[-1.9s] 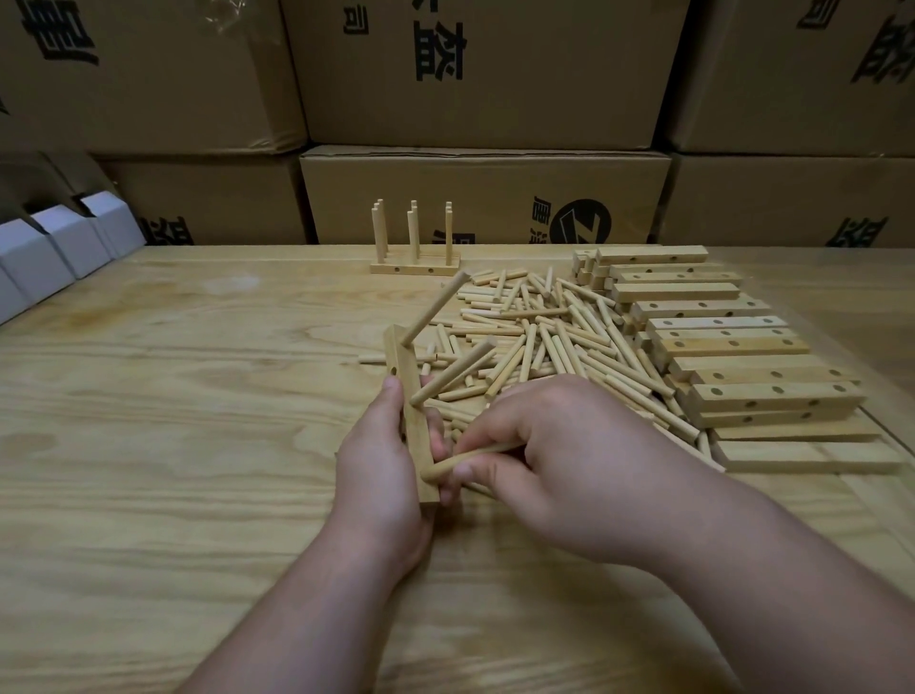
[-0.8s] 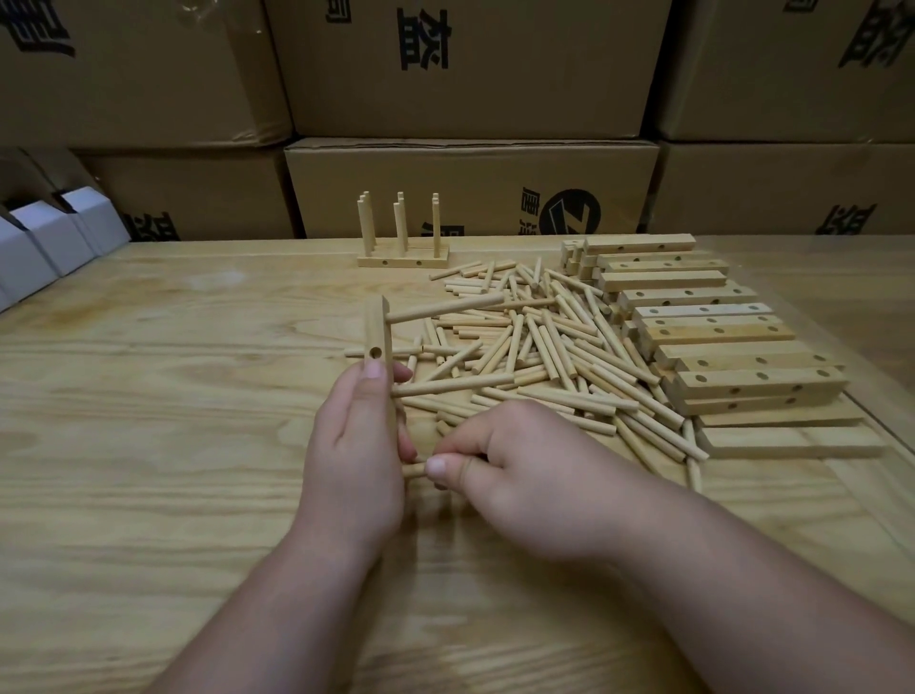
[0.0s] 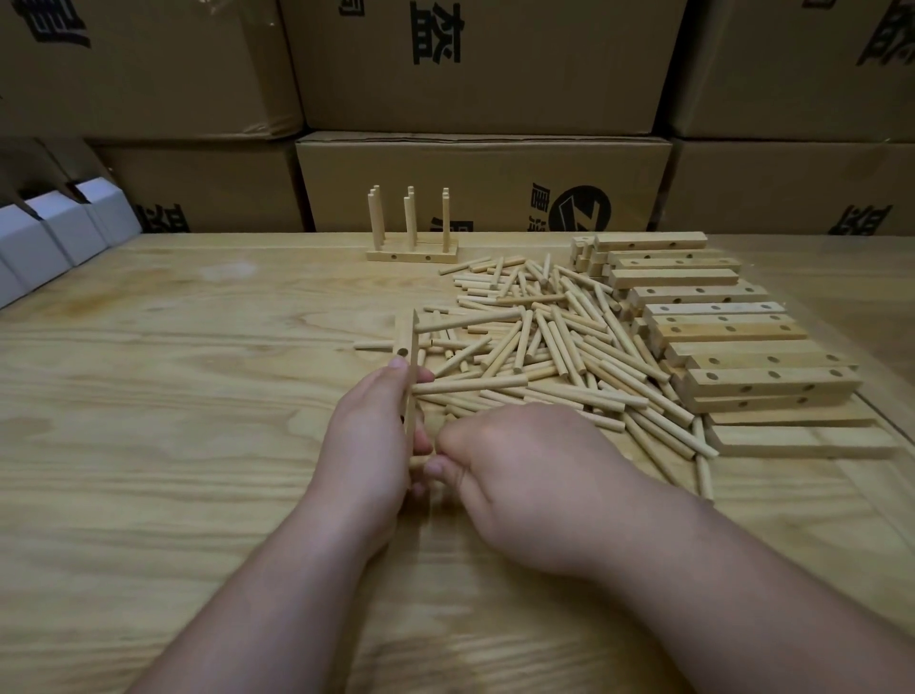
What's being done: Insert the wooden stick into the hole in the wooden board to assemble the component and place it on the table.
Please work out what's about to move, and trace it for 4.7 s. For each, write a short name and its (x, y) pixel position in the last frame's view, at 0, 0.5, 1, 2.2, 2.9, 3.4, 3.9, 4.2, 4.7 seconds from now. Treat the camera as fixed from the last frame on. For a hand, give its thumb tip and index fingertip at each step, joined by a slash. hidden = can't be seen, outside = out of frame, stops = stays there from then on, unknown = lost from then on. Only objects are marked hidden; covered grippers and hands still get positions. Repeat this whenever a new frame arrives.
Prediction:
wooden board with holes: (407, 384) (425, 378) (392, 364) hidden hidden hidden (409, 261) stops
round wooden stick: (423, 461) (442, 466) (468, 308) hidden hidden hidden (443, 226) stops
wooden board with holes: (802, 441) (802, 441) (802, 441) (802, 441) (802, 441) (802, 441) (802, 441) (802, 441) (759, 438)
left hand: (391, 353)/(436, 373) (412, 359)/(457, 366) (376, 341)/(397, 342) unknown
right hand: (419, 459)/(453, 475) (441, 457)/(477, 489) (482, 348)/(494, 348) unknown

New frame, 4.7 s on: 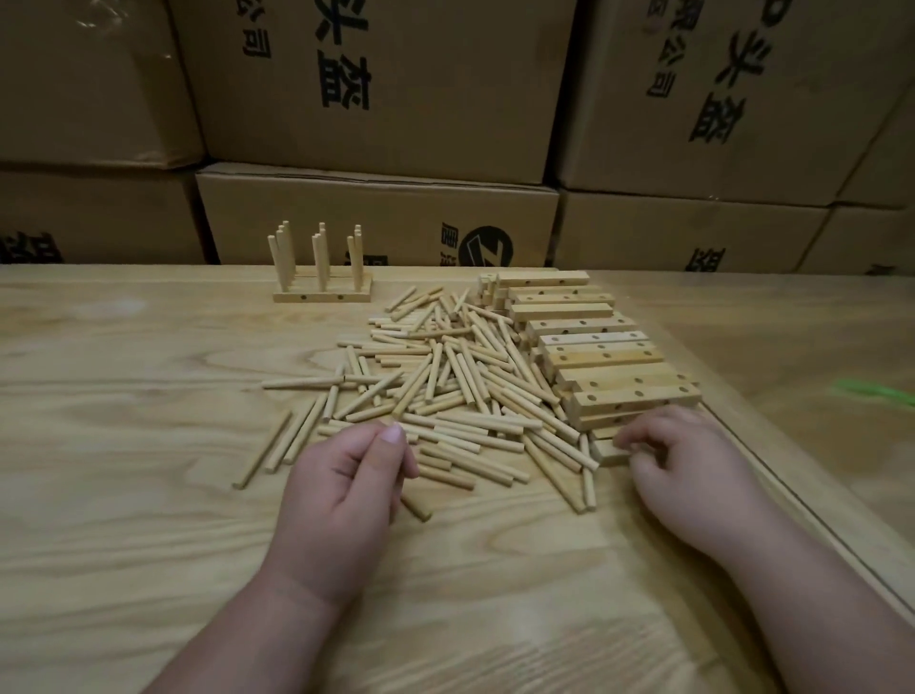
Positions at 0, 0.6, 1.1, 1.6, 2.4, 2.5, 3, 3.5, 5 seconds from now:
wooden board with holes: (629, 448) (634, 382) (346, 389) (316, 384) (354, 435) (356, 440) (362, 450) (370, 454) (337, 493)
round wooden stick: hidden hidden hidden hidden (458, 381) (450, 358) (385, 369) (424, 367) (394, 386)
round wooden stick: hidden hidden hidden hidden hidden (460, 355) (427, 356) (437, 341) (395, 357)
left hand: (392, 428)/(413, 470) (419, 439)/(424, 464) (386, 417)/(380, 395) (369, 396)/(333, 388) (332, 394)/(366, 400) (327, 395)/(374, 394) (361, 405)/(370, 397) (335, 399)/(384, 400) (298, 384)/(346, 424)
right hand: (635, 450)/(608, 441) (587, 390)/(578, 376) (399, 319)/(390, 311) (454, 440)/(461, 403) (461, 383)/(448, 377) (456, 363)/(442, 351) (393, 380)/(399, 380) (408, 374)/(420, 377) (368, 370)/(379, 383)

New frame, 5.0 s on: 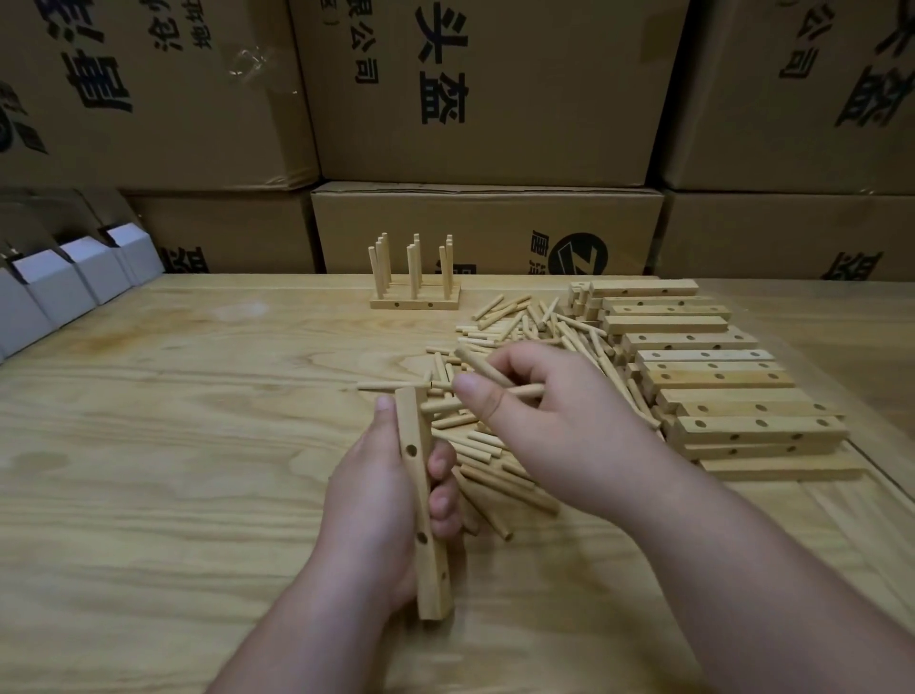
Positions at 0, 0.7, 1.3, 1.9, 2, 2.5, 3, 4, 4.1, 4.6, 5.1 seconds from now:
wooden board with holes: (423, 501) (412, 526) (431, 438) (399, 441) (399, 442) (413, 452) (412, 457) (431, 426) (431, 425) (411, 422) (361, 429)
round wooden stick: (483, 399) (443, 434) (511, 377) (444, 335) (445, 336) (473, 355) (468, 366) (510, 395) (512, 395) (490, 384) (405, 331)
round wooden stick: (486, 369) (471, 406) (545, 352) (446, 422) (450, 426) (473, 426) (467, 435) (452, 456) (453, 455) (441, 446) (428, 402)
left hand: (391, 390)/(434, 432) (423, 402)/(445, 447) (434, 398)/(463, 446) (379, 394)/(442, 435) (378, 396)/(430, 417) (396, 405)/(437, 435) (397, 410)/(436, 440) (433, 420)/(451, 453) (431, 418)/(452, 447) (411, 412)/(432, 428) (336, 385)/(382, 401)
right hand: (459, 382)/(468, 395) (443, 420)/(456, 472) (524, 339)/(503, 379) (461, 416)/(460, 440) (458, 420)/(460, 442) (451, 433)/(451, 435) (450, 434)/(454, 437) (436, 449)/(443, 504) (436, 445)/(438, 495) (434, 449)/(457, 485) (574, 374)/(577, 387)

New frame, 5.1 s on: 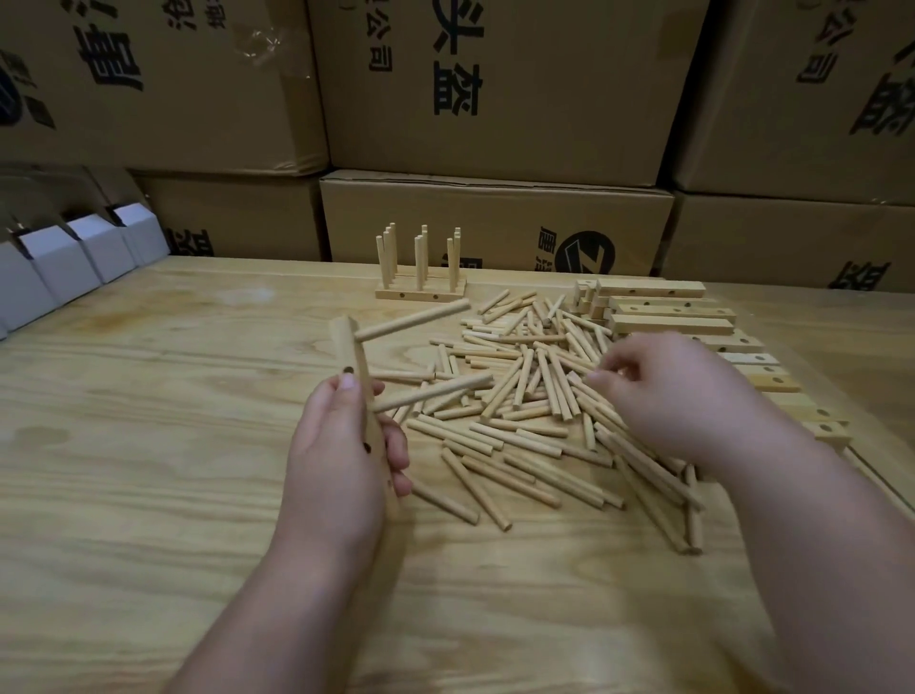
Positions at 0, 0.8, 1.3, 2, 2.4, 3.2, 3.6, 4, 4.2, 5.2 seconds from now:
wooden board with holes: (366, 415) (372, 431) (374, 429) (361, 414) (367, 400) (395, 409) (396, 404) (394, 384) (411, 396) (448, 284)
round wooden stick: (413, 319) (384, 318) (387, 315) (409, 323) (441, 327) (472, 354) (456, 316) (316, 315) (350, 324) (404, 225)
round wooden stick: (433, 391) (410, 376) (411, 375) (429, 395) (452, 409) (465, 430) (468, 393) (394, 313) (427, 325) (466, 232)
round wooden stick: hidden (511, 390) (450, 461) (430, 485) (411, 496) (409, 504) (472, 470) (465, 311) (497, 326) (520, 242)
left hand: (342, 370)/(388, 388) (344, 387)/(386, 401) (347, 385)/(391, 397) (342, 387)/(391, 392) (364, 384)/(403, 393) (359, 381)/(419, 393) (376, 363)/(416, 364) (389, 371)/(396, 365) (417, 384)/(434, 378) (435, 393)/(423, 357)
right hand: (579, 369)/(581, 383) (528, 404)/(529, 410) (443, 472)/(441, 464) (392, 499)/(425, 515) (399, 497)/(413, 509) (403, 506)/(418, 537) (420, 480)/(437, 480) (484, 370)/(495, 339) (483, 385)/(475, 372) (497, 291)/(492, 283)

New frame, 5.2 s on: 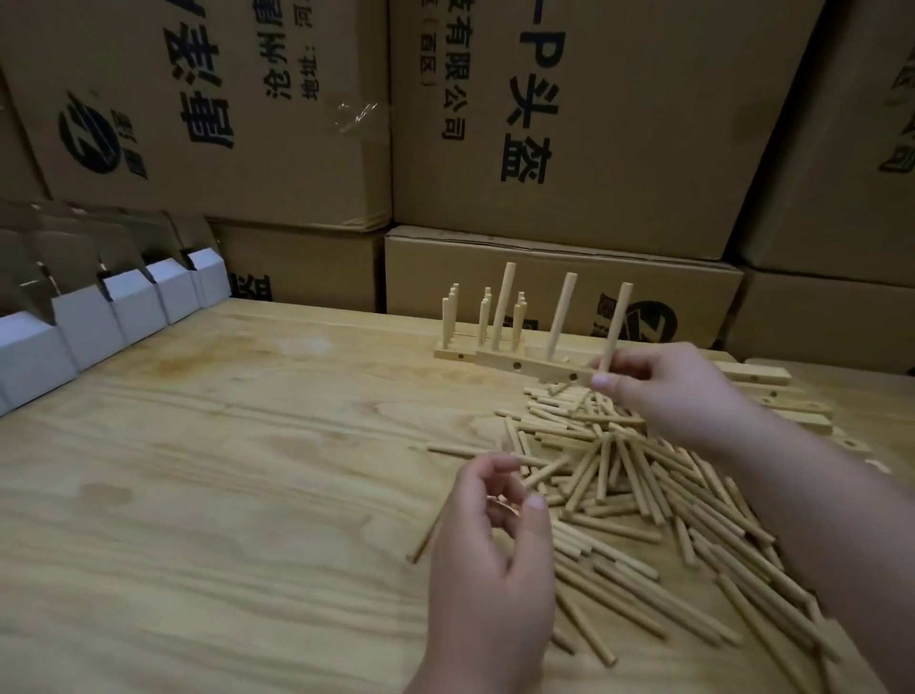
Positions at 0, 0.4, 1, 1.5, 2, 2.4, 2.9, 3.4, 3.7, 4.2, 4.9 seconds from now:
wooden board with holes: (540, 368) (476, 369) (474, 364) (472, 364) (479, 366) stops
round wooden stick: (502, 306) (436, 335) (445, 326) stops
round wooden stick: (560, 315) (476, 332) (484, 333) stops
round wooden stick: (615, 328) (514, 330) stops
wooden board with holes: hidden hidden hidden hidden hidden hidden outside outside (768, 603) (557, 522) (610, 582)
left hand: (546, 504)/(530, 458) (558, 527)/(557, 488) (569, 539)/(566, 491) (569, 542)/(567, 492) (571, 536)/(579, 512) (577, 531)/(592, 522) (574, 536)/(581, 522) (604, 534)/(601, 520) (683, 592)/(640, 519) (484, 485)/(544, 477) (551, 532)/(594, 500)
right hand: (587, 376)/(582, 366) (509, 363)/(509, 361) (505, 364)/(521, 372) (502, 360)/(520, 368) (630, 393)/(606, 373) (862, 466)/(819, 461) (806, 580)/(782, 552) (788, 469)/(785, 449) (663, 456)/(662, 438) (662, 588)/(677, 596) (674, 611)/(703, 625)

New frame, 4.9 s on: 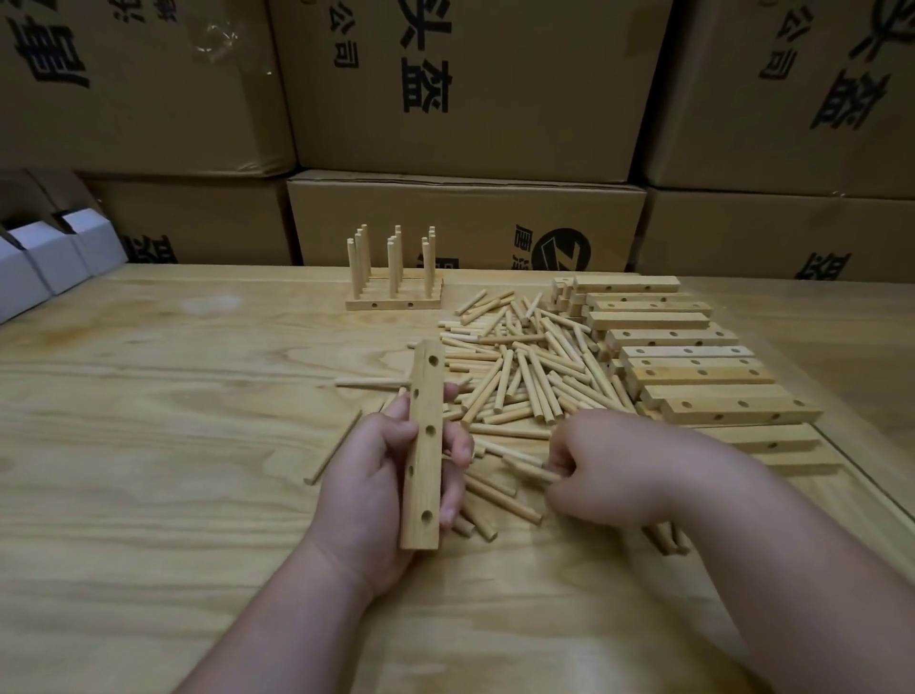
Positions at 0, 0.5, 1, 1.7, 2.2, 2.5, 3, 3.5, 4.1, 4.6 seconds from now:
wooden board with holes: (425, 441) (441, 460) (449, 466) (455, 476) (466, 491) (457, 481) (449, 473) (458, 490) stops
round wooden stick: (538, 471) (495, 380) (524, 385) (496, 401) (519, 416) (514, 404) (486, 361) (500, 383) stops
round wooden stick: hidden hidden hidden hidden hidden hidden (560, 418) (525, 462) stops
left hand: (418, 427)/(464, 397) (440, 403)/(458, 360) (452, 397)/(469, 357) (465, 406)/(477, 375) (489, 421)/(490, 377) (468, 409)/(477, 377) (435, 398)/(493, 407) (453, 409)/(496, 446) (455, 404)/(499, 440) (455, 408)/(503, 438)
right hand: (550, 488)/(574, 495) (506, 379)/(506, 383) (519, 395)/(511, 386) (493, 399)/(492, 406) (521, 414)/(513, 445) (504, 367)/(500, 408) (533, 315)/(483, 340) (529, 338)/(444, 383) (523, 352)/(446, 386) (516, 351)/(445, 384)

